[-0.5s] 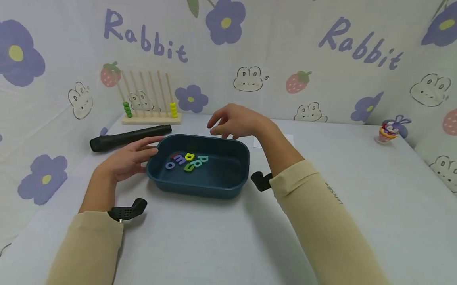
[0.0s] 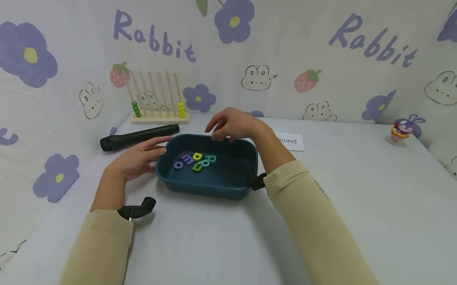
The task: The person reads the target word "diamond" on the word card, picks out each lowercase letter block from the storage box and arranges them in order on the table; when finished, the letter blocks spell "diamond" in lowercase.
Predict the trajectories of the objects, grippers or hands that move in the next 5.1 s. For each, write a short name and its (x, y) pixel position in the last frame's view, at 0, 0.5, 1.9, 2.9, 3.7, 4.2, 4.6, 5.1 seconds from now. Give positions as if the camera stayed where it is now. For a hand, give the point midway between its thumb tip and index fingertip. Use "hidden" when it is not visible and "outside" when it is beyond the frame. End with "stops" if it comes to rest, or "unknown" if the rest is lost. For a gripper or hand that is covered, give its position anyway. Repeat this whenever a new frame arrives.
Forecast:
teal letter d block: (211, 158) (211, 158) (215, 166) (212, 166) (205, 154) (212, 145) (224, 137) (242, 134)
right hand: (215, 136) (214, 140) (218, 163) (219, 165) (211, 153) (218, 146) (230, 138) (246, 136)

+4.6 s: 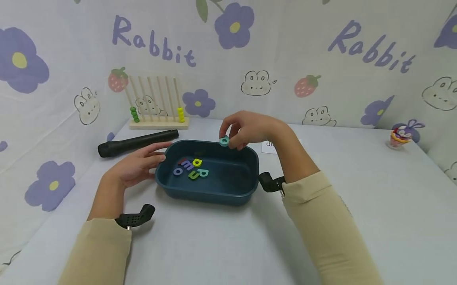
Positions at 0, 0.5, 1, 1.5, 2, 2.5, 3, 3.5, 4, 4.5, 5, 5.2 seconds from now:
teal letter d block: (224, 142) (243, 139) (263, 145) (273, 154) (275, 165) (274, 172) stops
right hand: (230, 143) (247, 141) (264, 146) (273, 155) (276, 166) (275, 171) (273, 170) (274, 167) (270, 157) (256, 147) (240, 141) (234, 138)

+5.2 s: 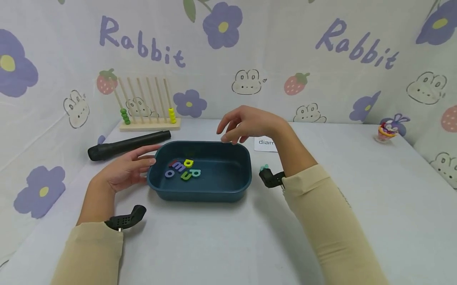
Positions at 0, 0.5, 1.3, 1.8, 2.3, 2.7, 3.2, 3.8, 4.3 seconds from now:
right hand: (226, 138) (213, 140) (198, 145) (191, 151) (185, 157) (181, 160) (185, 165) (192, 168) (193, 166)

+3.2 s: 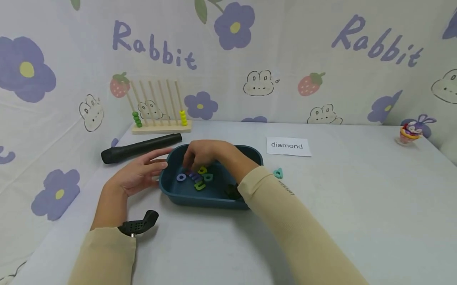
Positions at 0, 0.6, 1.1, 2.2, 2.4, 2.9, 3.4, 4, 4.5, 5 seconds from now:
dark red letter i block: hidden hidden hidden (192, 155) (191, 151) (198, 146) (204, 140) (215, 126) (231, 132) (252, 135)
right hand: (196, 168) (203, 171) (203, 169) (197, 158) (197, 154) (204, 148) (209, 140) (220, 130) (235, 135) (255, 139)

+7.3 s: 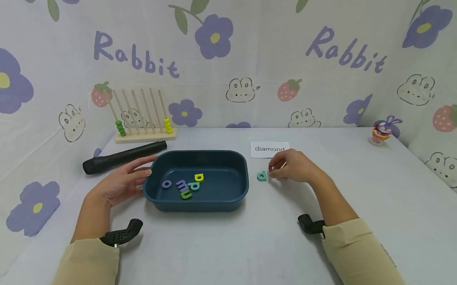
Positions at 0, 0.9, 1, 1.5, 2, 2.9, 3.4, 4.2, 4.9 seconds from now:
right hand: (270, 169) (269, 174) (269, 174) (268, 174) (269, 172) (262, 155) (251, 145) (226, 141) (205, 149)

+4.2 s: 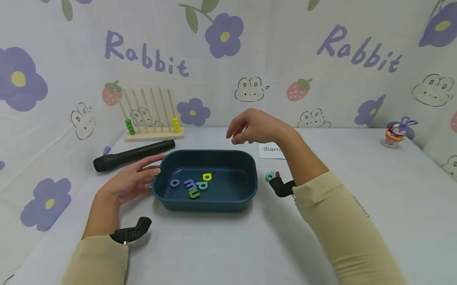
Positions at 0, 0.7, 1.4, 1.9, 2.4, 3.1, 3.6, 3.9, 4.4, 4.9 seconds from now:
yellow letter a block: (207, 177) (207, 177) (207, 177) (207, 177) (206, 179) (204, 179) (200, 175) (195, 169) (198, 157) (203, 149)
right hand: (235, 140) (214, 149) (210, 160) (211, 167) (212, 174) (212, 176) (208, 173) (205, 167) (205, 156) (210, 150)

